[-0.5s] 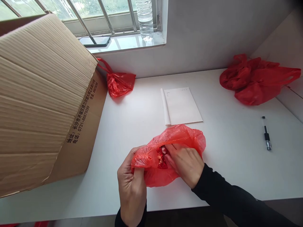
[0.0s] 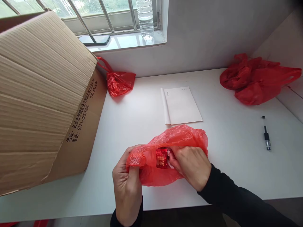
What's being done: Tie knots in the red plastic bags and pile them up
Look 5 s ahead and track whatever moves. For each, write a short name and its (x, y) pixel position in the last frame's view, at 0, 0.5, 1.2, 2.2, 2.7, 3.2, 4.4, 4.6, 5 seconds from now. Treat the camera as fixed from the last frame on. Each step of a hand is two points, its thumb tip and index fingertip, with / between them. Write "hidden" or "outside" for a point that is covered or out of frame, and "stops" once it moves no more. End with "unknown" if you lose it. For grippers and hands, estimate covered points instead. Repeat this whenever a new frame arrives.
red plastic bag of wrapped candies: (168, 154) (170, 154) (172, 158) (174, 164) (176, 167) (178, 171) (179, 174) (170, 166) (164, 162)
left hand: (139, 155)/(147, 148) (146, 154)/(152, 148) (145, 158)/(152, 151) (139, 178)/(145, 170) (111, 157)/(130, 149) (161, 140)/(167, 136) (155, 166)/(145, 159) (149, 173)/(144, 170) (150, 165)/(153, 166)
right hand: (174, 153)/(176, 158) (179, 149)/(183, 157) (178, 160)/(172, 159) (202, 166)/(205, 138) unknown

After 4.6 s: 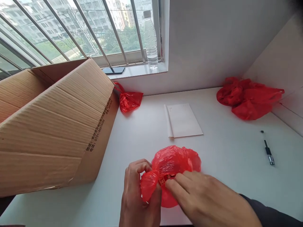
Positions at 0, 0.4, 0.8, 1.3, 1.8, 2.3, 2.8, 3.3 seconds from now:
red plastic bag of wrapped candies: (173, 170) (169, 170) (170, 173) (167, 170) (168, 175) (174, 175) (173, 172) (173, 171)
left hand: (156, 176)/(152, 173) (157, 169)/(159, 172) (157, 166)/(155, 164) (149, 160)/(151, 164) (146, 162)/(149, 161) (153, 162)/(155, 171) (153, 161)/(157, 169) (154, 163)/(156, 173)

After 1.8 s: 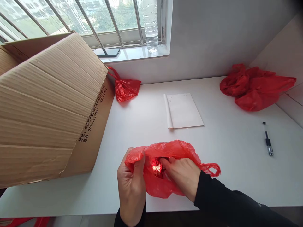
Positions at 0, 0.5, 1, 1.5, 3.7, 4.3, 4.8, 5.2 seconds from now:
red plastic bag of wrapped candies: (166, 166) (173, 166) (172, 163) (172, 163) (168, 172) (173, 174) (173, 169) (160, 171)
left hand: (143, 153)/(146, 152) (150, 153)/(153, 162) (151, 153)/(155, 160) (151, 155)/(154, 165) (195, 177)/(191, 163) (185, 173)/(177, 149) (173, 143)/(171, 169) (162, 140)/(167, 146)
right hand: (176, 170)/(167, 166) (182, 157)/(183, 165) (185, 150)/(188, 161) (177, 166)/(170, 166) unknown

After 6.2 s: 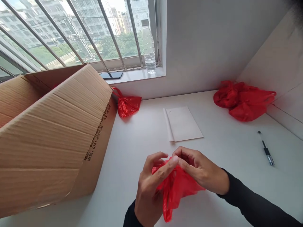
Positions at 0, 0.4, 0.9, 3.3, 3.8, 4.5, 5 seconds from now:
red plastic bag of wrapped candies: (178, 183) (174, 178) (176, 180) (145, 103) stops
red plastic bag of wrapped candies: (226, 97) (226, 97) (226, 97) (226, 97) (228, 90) (208, 134) (193, 178)
white paper notepad: (182, 124) (182, 124) (182, 124) (182, 124) (187, 129) (191, 136) (191, 136)
left hand: (170, 177)/(178, 162) (147, 185)/(153, 168) (151, 191)/(154, 172) (165, 118)/(164, 111) (176, 143)/(178, 130) (178, 169)/(188, 158) (187, 179)/(185, 167)
right hand: (175, 159)/(174, 168) (195, 153)/(195, 162) (195, 162)/(194, 168) unknown

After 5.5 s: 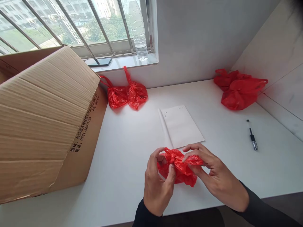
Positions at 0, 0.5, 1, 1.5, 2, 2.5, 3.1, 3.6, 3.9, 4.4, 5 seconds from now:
red plastic bag of wrapped candies: (178, 166) (180, 164) (176, 165) (175, 166) (178, 167) (178, 169) (177, 168) (176, 169) (175, 166) (172, 164) (175, 166)
left hand: (170, 163)/(165, 150) (169, 163)/(170, 157) (170, 162)/(171, 164) (160, 156)/(162, 158) (168, 165)/(172, 160) (167, 166)/(172, 163) (166, 162)/(168, 159) (169, 165)/(169, 162) (160, 160)/(161, 159) (166, 168)/(163, 150) (156, 158)/(158, 156)
right hand: (189, 162)/(184, 165) (191, 159)/(184, 165) (182, 172)/(176, 159) (184, 165)/(181, 166) (188, 159)/(182, 168) (180, 157)/(182, 163) (182, 156)/(182, 159) (181, 158)/(180, 159) (187, 152)/(186, 157) (178, 166)/(179, 143) (192, 151)/(191, 153)

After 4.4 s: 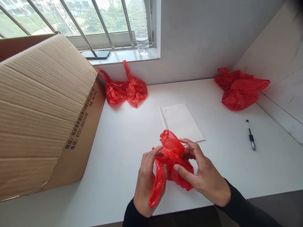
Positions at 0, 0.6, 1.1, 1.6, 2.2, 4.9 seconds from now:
red plastic bag of wrapped candies: (173, 164) (176, 166) (175, 161) (163, 165) (162, 166) (169, 181)
left hand: (166, 167)/(164, 149) (156, 157)/(158, 155) (144, 153)/(144, 153) (134, 167)/(137, 158) (138, 168)/(140, 164) (135, 166)/(145, 160)
right hand: (179, 165)/(180, 142) (193, 150)/(192, 153) (209, 148)/(210, 142) (180, 165)/(174, 164) (184, 178)/(182, 187) (179, 165)/(176, 172)

